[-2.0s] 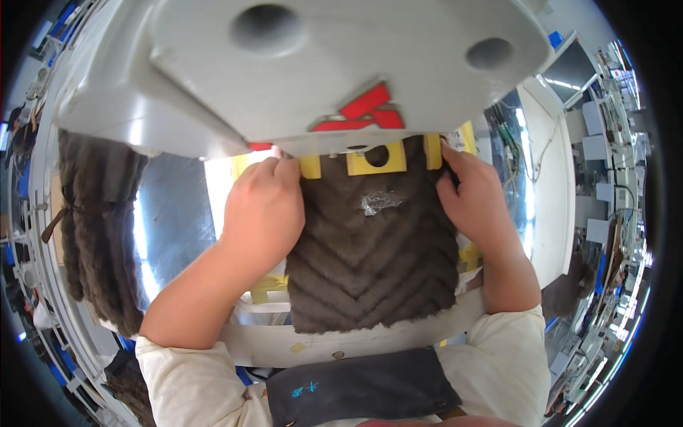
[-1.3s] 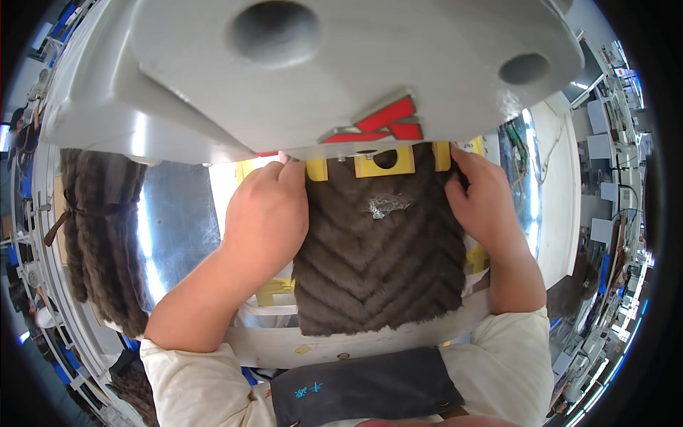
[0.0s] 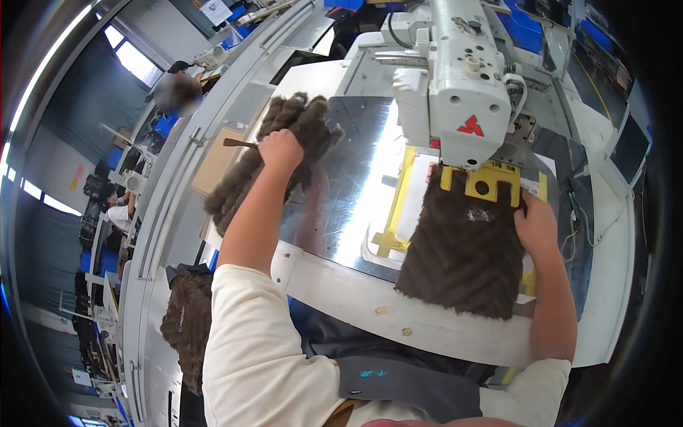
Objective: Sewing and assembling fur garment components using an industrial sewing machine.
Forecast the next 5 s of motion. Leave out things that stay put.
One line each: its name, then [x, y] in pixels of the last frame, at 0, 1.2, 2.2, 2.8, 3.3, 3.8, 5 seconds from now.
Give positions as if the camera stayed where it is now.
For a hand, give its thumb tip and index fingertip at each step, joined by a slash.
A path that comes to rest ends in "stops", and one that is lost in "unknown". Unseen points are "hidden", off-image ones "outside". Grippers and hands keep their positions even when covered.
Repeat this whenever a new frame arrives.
brown chevron fur panel: [467, 243] [462, 266] stops
brown fur strip: [280, 144] [429, 172] [474, 255] [467, 246] [476, 251] [480, 258] [479, 247]
left hand: [291, 139]/[283, 134] [421, 138]/[427, 141] [452, 256]/[456, 230] [459, 248]/[463, 231] [455, 255]/[472, 244] [465, 214]/[459, 191] [434, 197]/[450, 188]
right hand: [523, 211]/[524, 192] [476, 248]/[487, 222] [475, 270]/[479, 257] [468, 265]/[478, 257] [479, 261]/[481, 241] [465, 198]/[477, 202] [465, 178]/[472, 171]

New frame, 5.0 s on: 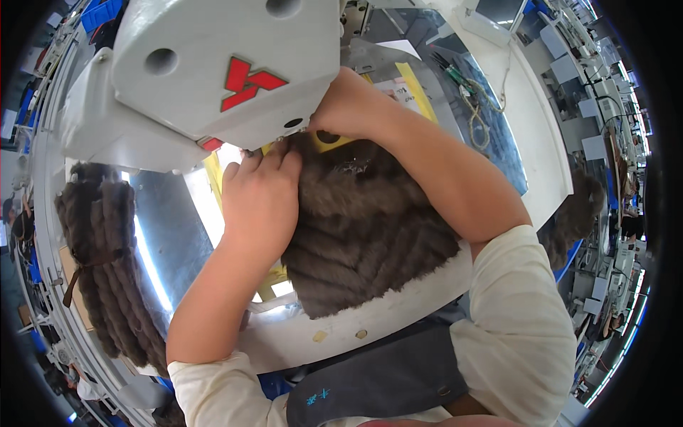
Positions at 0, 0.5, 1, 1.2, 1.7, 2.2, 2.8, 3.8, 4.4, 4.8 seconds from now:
brown fur strip: [368, 197] [369, 199] [352, 203] [346, 210] [349, 209] [343, 212] [362, 206] [380, 192] [379, 171] [372, 177]
left hand: [273, 181]/[286, 156] [285, 176]/[288, 162] [280, 182]/[286, 158] [281, 184]/[284, 159] [280, 180]/[283, 165] [278, 182]/[281, 165] [295, 227]/[307, 169] [308, 217]/[308, 158] [306, 196]/[296, 146] [295, 202]/[284, 153]
right hand: [298, 127]/[302, 112] [296, 121]/[301, 111] [337, 172]/[302, 155] [331, 170]/[309, 160] [321, 160]/[304, 153] [324, 162]/[311, 157] [329, 153]/[312, 149] [331, 128]/[312, 132] [323, 108]/[312, 102] [314, 120]/[301, 110]

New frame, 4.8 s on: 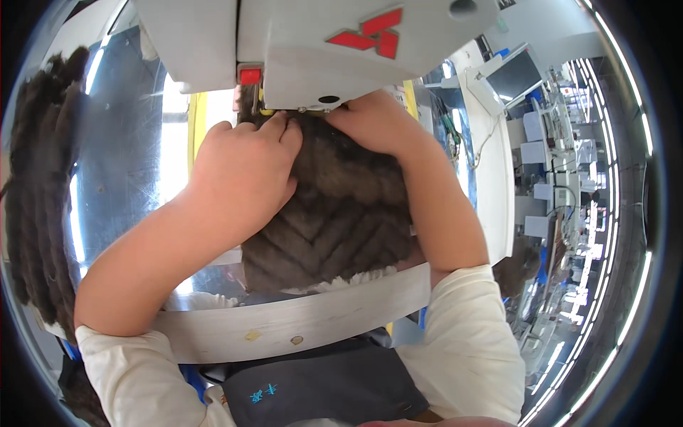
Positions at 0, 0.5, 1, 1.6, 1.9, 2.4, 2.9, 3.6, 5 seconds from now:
brown fur strip: [363, 181] [342, 187] [327, 188] [319, 204] [320, 213] [318, 214] [318, 198] [244, 285] [256, 264]
left hand: [276, 181]/[285, 126] [273, 182]/[280, 131] [269, 180]/[278, 130] [270, 203]/[276, 152] [276, 209]/[282, 158] [273, 211]/[280, 155] [282, 203]/[295, 139] [266, 322]/[277, 317] [320, 330]/[333, 317]
right hand: [328, 108]/[317, 93] [337, 141]/[305, 130] [328, 144]/[298, 131] [332, 167]/[300, 159] [332, 173]/[306, 165] [315, 178]/[298, 165] [338, 228]/[350, 207] [383, 385]/[357, 348] [328, 339]/[335, 344]

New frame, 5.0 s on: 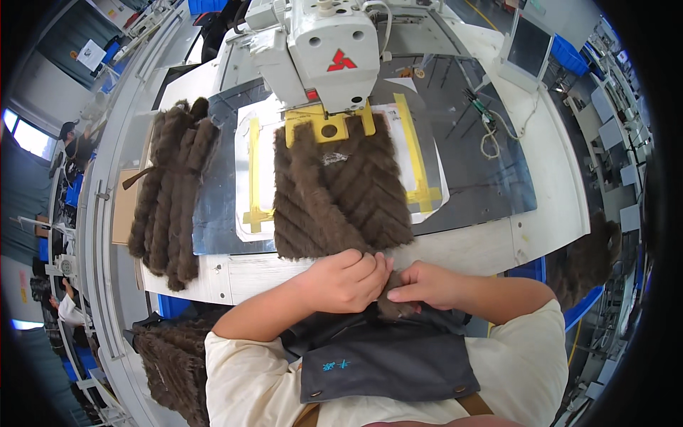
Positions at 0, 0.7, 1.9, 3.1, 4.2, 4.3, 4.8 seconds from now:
brown fur strip: [329, 219] [318, 200] [324, 186] [341, 208] [345, 203] stops
left hand: [375, 276]/[384, 261] [387, 253]/[387, 235] [383, 236]/[382, 214] [333, 165]/[361, 144] [340, 149]/[349, 138] stops
right hand: [385, 293]/[396, 305] [416, 251]/[426, 237] [384, 234]/[395, 212] [356, 135]/[368, 127] [363, 125]/[372, 122] stops

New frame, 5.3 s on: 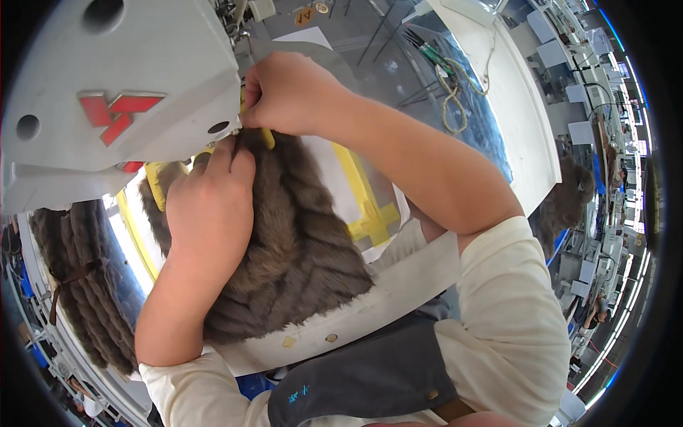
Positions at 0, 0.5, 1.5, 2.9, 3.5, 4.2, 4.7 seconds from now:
brown fur strip: [265, 262] [273, 264] [265, 264] [294, 245] [288, 227] [281, 227] [253, 238]
left hand: [232, 178]/[234, 162] [242, 177]/[244, 165] [234, 182]/[238, 168] [244, 212]/[252, 170] [234, 196]/[240, 152] [231, 197]/[234, 155] [223, 203]/[222, 141]
right hand: [253, 122]/[263, 111] [292, 154]/[257, 148] [286, 167]/[276, 158] [285, 134]/[261, 135] [283, 113]/[269, 116] [278, 111]/[266, 101] [277, 160]/[251, 152]

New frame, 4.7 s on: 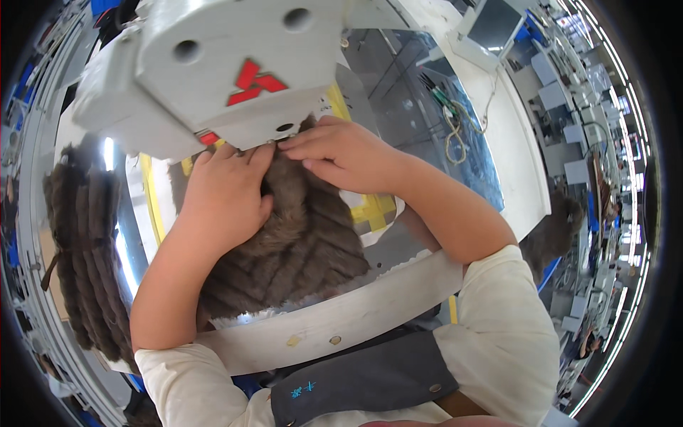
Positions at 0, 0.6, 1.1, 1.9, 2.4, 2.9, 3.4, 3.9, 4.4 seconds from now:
brown chevron fur panel: [286, 235] [286, 235] [286, 235] [286, 235] [286, 235] [286, 235] [286, 235] [346, 246] [347, 262]
brown fur strip: [275, 235] [271, 244] [282, 186] [270, 259] [342, 227] [342, 227] [342, 227] [335, 224] [357, 269]
left hand: [257, 197]/[265, 143] [256, 202]/[265, 151] [260, 221]/[278, 160] [253, 228]/[273, 164] [285, 218]/[287, 176] [308, 244]/[316, 226] [311, 244]/[321, 224] [320, 254]/[322, 242] [331, 287]/[350, 274]
right hand: [310, 167]/[288, 156] [309, 170]/[287, 161] [370, 327]/[354, 264] [411, 57]/[409, 69] [461, 58]/[463, 51] [467, 68]/[490, 60] [462, 62]/[482, 54] [376, 177]/[371, 168] [363, 232]/[363, 189]

